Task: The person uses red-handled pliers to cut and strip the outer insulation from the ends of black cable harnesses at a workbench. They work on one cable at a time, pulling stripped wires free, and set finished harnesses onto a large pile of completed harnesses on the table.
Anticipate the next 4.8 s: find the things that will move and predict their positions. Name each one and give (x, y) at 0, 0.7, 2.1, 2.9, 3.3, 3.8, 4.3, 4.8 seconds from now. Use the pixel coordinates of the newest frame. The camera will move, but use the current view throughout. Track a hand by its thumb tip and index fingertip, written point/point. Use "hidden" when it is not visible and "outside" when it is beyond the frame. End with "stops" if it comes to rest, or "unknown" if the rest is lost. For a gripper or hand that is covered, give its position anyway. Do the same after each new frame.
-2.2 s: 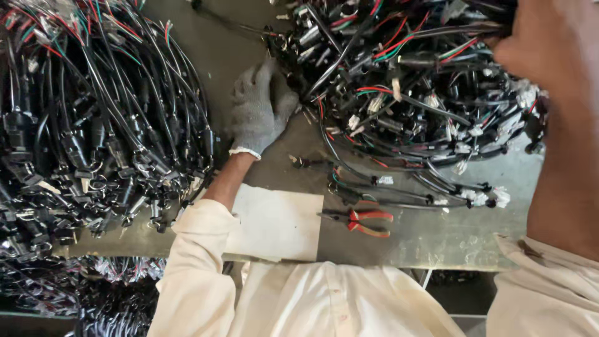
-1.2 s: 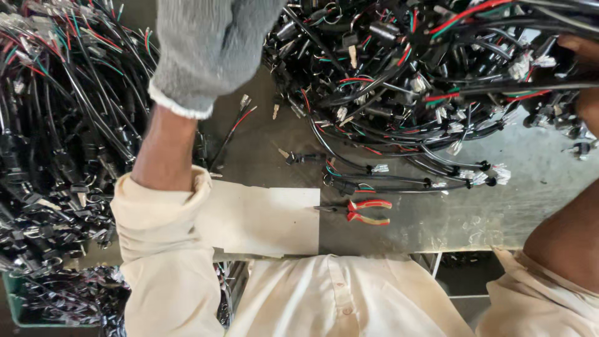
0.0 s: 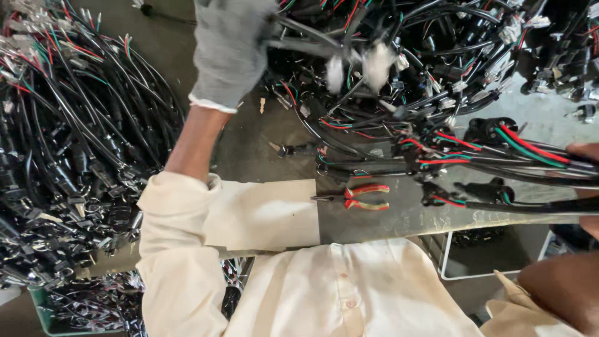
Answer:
bunch of black cable harnesses: (519, 173) (410, 152) stops
bunch of black cables with white connectors: (295, 42) (350, 72) (395, 64) (320, 98) (420, 141) (330, 93) (247, 76) (565, 186)
left hand: (260, 29)/(263, 9) (313, 78)/(297, 69) (321, 74)/(309, 62) (274, 115)/(277, 106) (348, 141)/(344, 104) (286, 85)/(323, 69) (266, 41)/(254, 1) (400, 155)/(406, 132)
right hand: (541, 195)/(551, 150) (419, 151)/(407, 128) (378, 138)/(394, 108) (387, 125)/(373, 127) (370, 146)/(391, 130) (317, 162)/(323, 152) (406, 169)/(412, 155) (377, 194)/(377, 176)

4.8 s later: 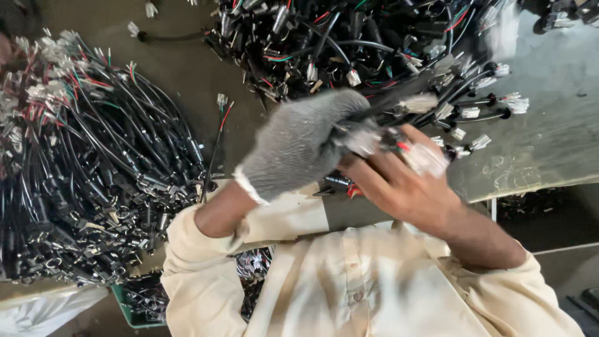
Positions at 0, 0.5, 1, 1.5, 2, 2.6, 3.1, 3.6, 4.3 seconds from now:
bunch of black cables with white connectors: (374, 117) (343, 74) (389, 137) (373, 119) (373, 119) hidden hidden hidden hidden
small bundle of black cable harnesses: hidden hidden hidden hidden hidden hidden (383, 23) (383, 118) (364, 155)
black cable harness with white connector: hidden hidden hidden (317, 40) (379, 149) (383, 119) (388, 131) stops
left hand: (358, 125)/(358, 99) (299, 150)/(299, 113) (387, 172)/(385, 116) (306, 109)/(283, 77) (339, 134)/(337, 116) (323, 151)/(315, 100) unknown
right hand: (355, 169)/(346, 151) (464, 138)/(542, 114) (365, 83)/(380, 53) (335, 51)/(349, 44) (423, 177)/(418, 152) (417, 102)/(412, 78) (415, 25)/(400, 18) (398, 111)/(383, 100) (382, 164)/(385, 130)

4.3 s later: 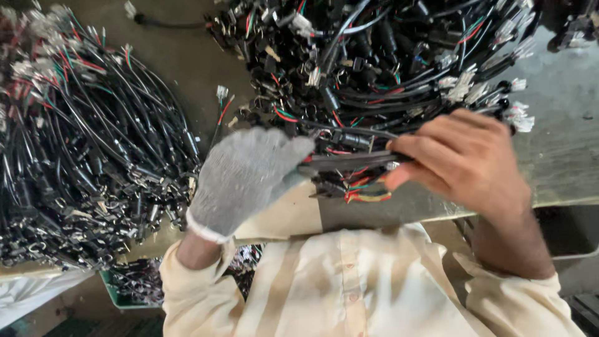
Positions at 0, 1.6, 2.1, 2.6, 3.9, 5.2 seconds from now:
small bundle of black cable harnesses: (365, 161) (403, 126) (403, 126) (403, 126) hidden hidden
handful of black key-switch harnesses: hidden hidden hidden (444, 45) (392, 112) (406, 130)
left hand: (310, 178)/(308, 147) (444, 60)/outside (419, 24)/outside (335, 99)/(346, 50) (350, 157)/(350, 104) (360, 147)/(367, 111)

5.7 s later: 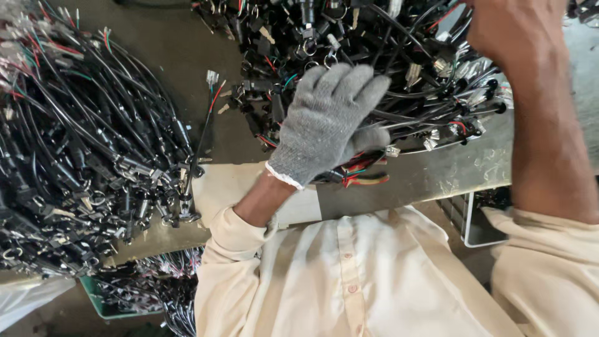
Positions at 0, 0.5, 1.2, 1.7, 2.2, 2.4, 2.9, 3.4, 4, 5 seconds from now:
black key-switch cable harness: hidden hidden (377, 142) (328, 242) (361, 233) (416, 271) (352, 182) (267, 218) (289, 167) (322, 154)
left hand: (384, 138)/(380, 79) (389, 118)/(383, 58) (368, 212)/(366, 199) (313, 223)/(342, 201) (342, 237)/(354, 235) (400, 272)/(404, 276) (335, 229)/(346, 224) (333, 224)/(314, 202) (344, 215)/(337, 194) (351, 226)/(351, 203)

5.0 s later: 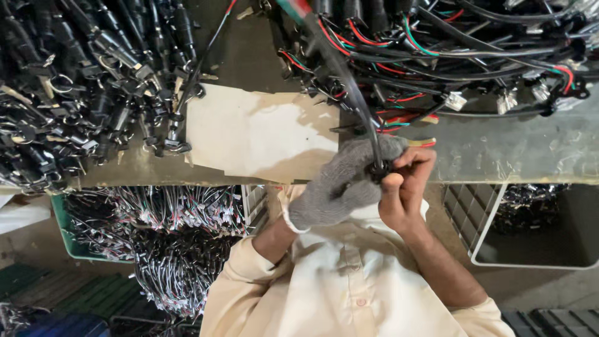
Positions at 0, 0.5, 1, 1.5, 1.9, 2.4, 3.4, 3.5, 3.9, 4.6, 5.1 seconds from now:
red-handled pliers: (393, 134) (389, 130) (473, 146) (385, 164) (384, 163) (379, 175) (380, 175) (380, 170) (423, 138) stops
black key-switch cable harness: (354, 94) (385, 68) (391, 70) (441, 106) (426, 100) (410, 100) (449, 123) (431, 102) (344, 81) (162, 38) (162, 38)
black key-switch cable harness: hidden hidden hidden hidden hidden hidden hidden hidden hidden (426, 114) (312, 236)
left hand: (376, 183)/(381, 156) (348, 156)/(355, 138) (341, 160)/(362, 142) (326, 174)/(336, 155) (351, 198)/(341, 138) (346, 186)/(339, 144) (352, 191)/(354, 153) (338, 178)/(337, 146) (196, 105)/(132, 76) (396, 196)/(403, 185) (390, 201)/(388, 169)
right hand: (384, 179)/(395, 157) (378, 145)/(404, 114) (471, 174)/(453, 146) (363, 165)/(377, 144) (360, 170)/(377, 153) (368, 178)/(379, 157) (368, 180)/(381, 162) (373, 168)/(385, 150) (400, 136)/(442, 101) (427, 157)/(453, 140) (366, 251)/(351, 238)

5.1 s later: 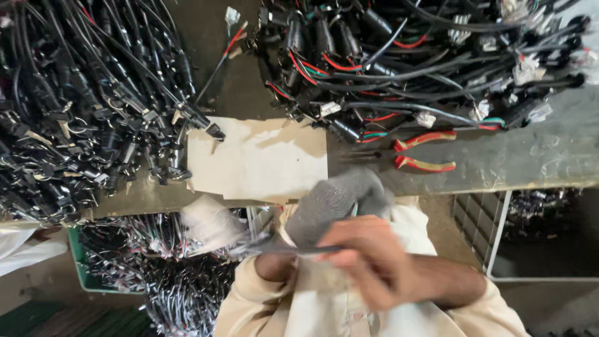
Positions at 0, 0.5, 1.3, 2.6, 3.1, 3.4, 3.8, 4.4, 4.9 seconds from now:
red-handled pliers: (405, 154) (405, 154) (405, 154) (405, 154) (405, 154) (405, 154) (405, 154) (404, 161) (385, 179)
black key-switch cable harness: (299, 250) (348, 186) (403, 219) (258, 180) (283, 126) (270, 161) (301, 121) (356, 109) (429, 133)
left hand: (373, 213)/(370, 183) (294, 194)/(322, 185) (387, 257)/(398, 245) (358, 197)/(344, 175) (359, 187)/(352, 157) (359, 208)/(366, 179) (357, 207)/(358, 200) (334, 178)/(341, 164) (350, 200)/(358, 180)
right hand: (349, 261)/(335, 249) (346, 214)/(350, 212) (441, 244)/(403, 190) (367, 184)/(362, 162) (365, 182)/(352, 178) (353, 197)/(341, 192) (357, 214)/(340, 187) (389, 178)/(414, 146) (363, 187)/(377, 167)

